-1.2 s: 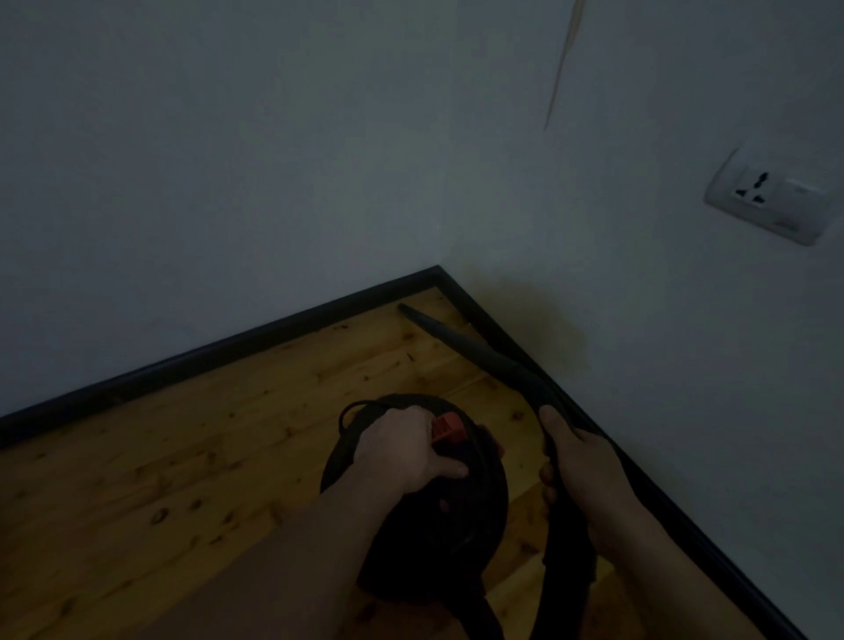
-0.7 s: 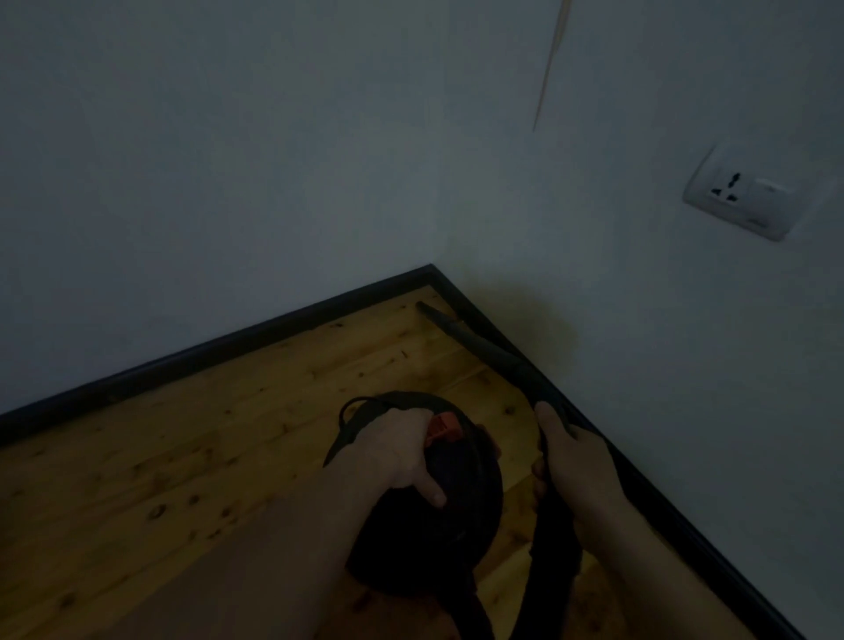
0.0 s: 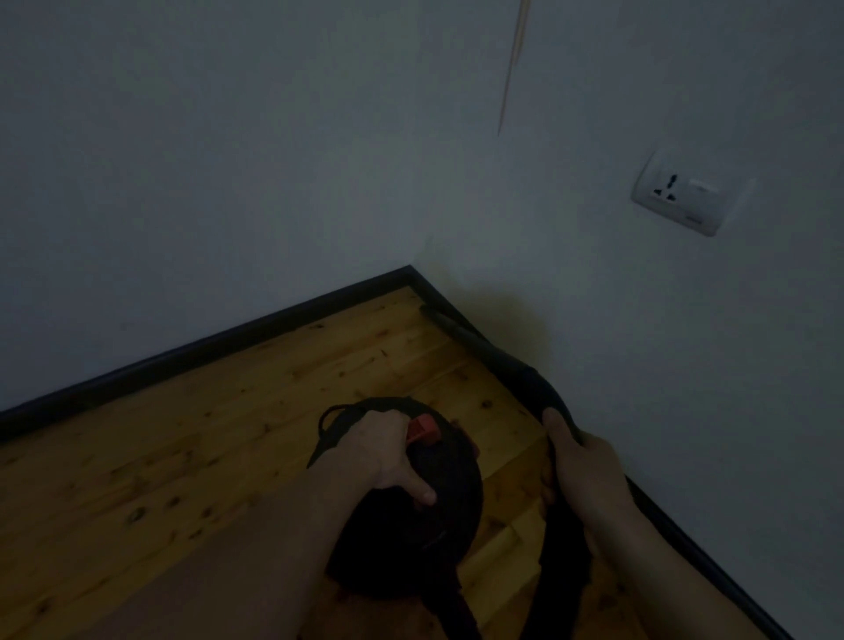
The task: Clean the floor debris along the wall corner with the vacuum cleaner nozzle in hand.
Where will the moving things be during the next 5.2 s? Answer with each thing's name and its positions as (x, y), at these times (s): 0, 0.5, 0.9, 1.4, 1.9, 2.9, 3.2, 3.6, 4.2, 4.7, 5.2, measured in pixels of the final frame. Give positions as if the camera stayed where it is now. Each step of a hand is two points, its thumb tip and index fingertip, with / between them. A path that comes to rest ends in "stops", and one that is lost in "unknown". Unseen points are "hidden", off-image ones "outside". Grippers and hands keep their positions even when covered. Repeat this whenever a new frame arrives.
black canister vacuum cleaner: (398, 497) (413, 528) (426, 574) outside outside outside outside outside outside outside hidden
black vacuum hose with crevice nozzle: (549, 402) (566, 429) (599, 466) (667, 540) outside outside outside outside outside hidden hidden
left hand: (436, 502)/(412, 443) (468, 453)/(424, 478) (487, 480)/(435, 519) (546, 579)/(481, 619) outside outside outside outside outside outside unknown
right hand: (548, 406)/(540, 454) (562, 431)/(547, 479) (593, 469)/(599, 534) (654, 550)/(646, 591) outside outside outside outside outside unknown

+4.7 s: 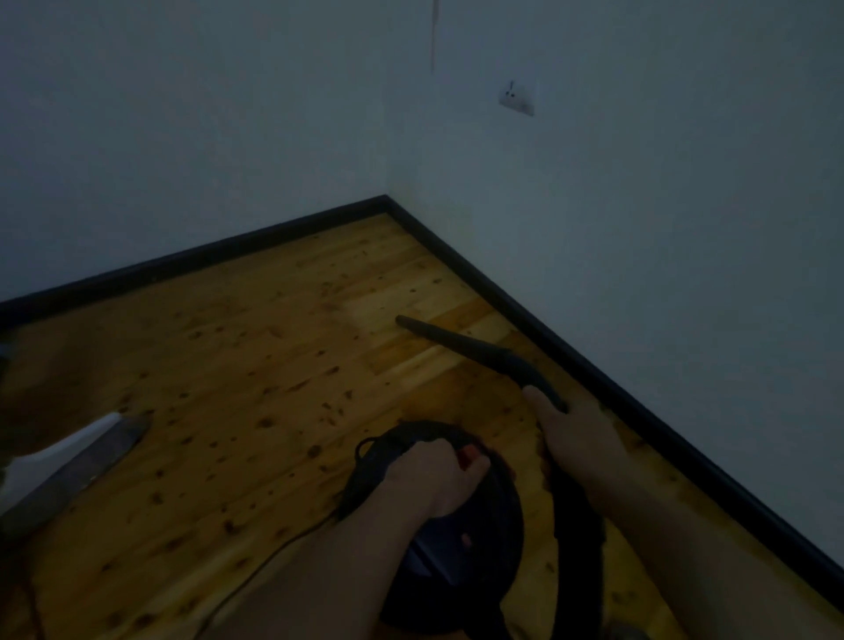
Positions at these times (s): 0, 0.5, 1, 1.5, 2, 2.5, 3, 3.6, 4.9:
black canister vacuum cleaner: (434, 527) (470, 619) outside outside outside outside outside outside outside
black vacuum hose with crevice nozzle: (535, 383) (631, 467) (710, 587) (783, 562) outside outside outside outside outside
left hand: (490, 454)/(447, 481) (539, 533)/(491, 566) outside outside outside outside outside outside outside
right hand: (527, 388)/(538, 432) (615, 472)/(623, 528) (696, 596)/outside (767, 564)/(769, 633) outside outside outside outside outside

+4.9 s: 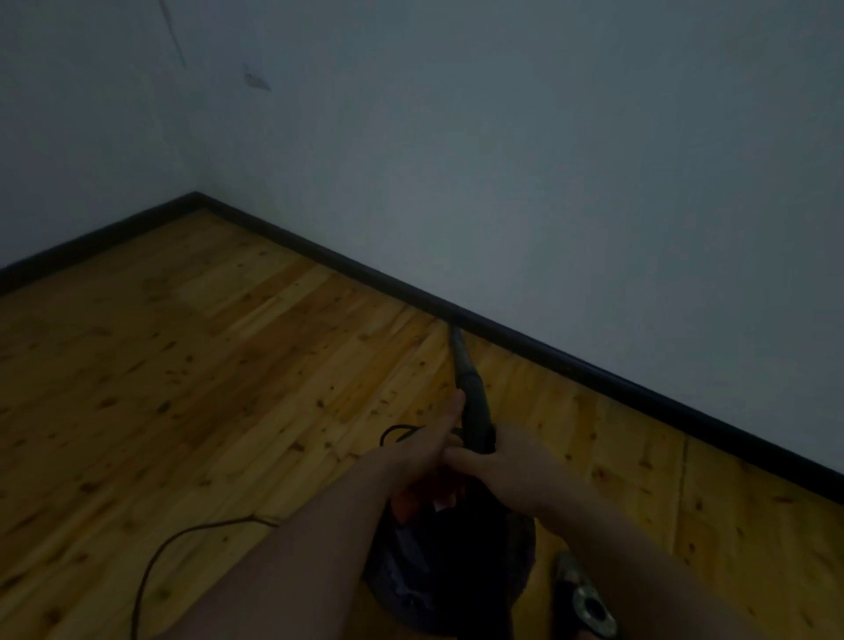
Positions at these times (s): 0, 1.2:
black vacuum hose with crevice nozzle: (475, 416) (455, 423)
left hand: (467, 392)/(478, 480) (490, 435)/(481, 474)
right hand: (444, 447)/(457, 471) (435, 464)/(451, 463)

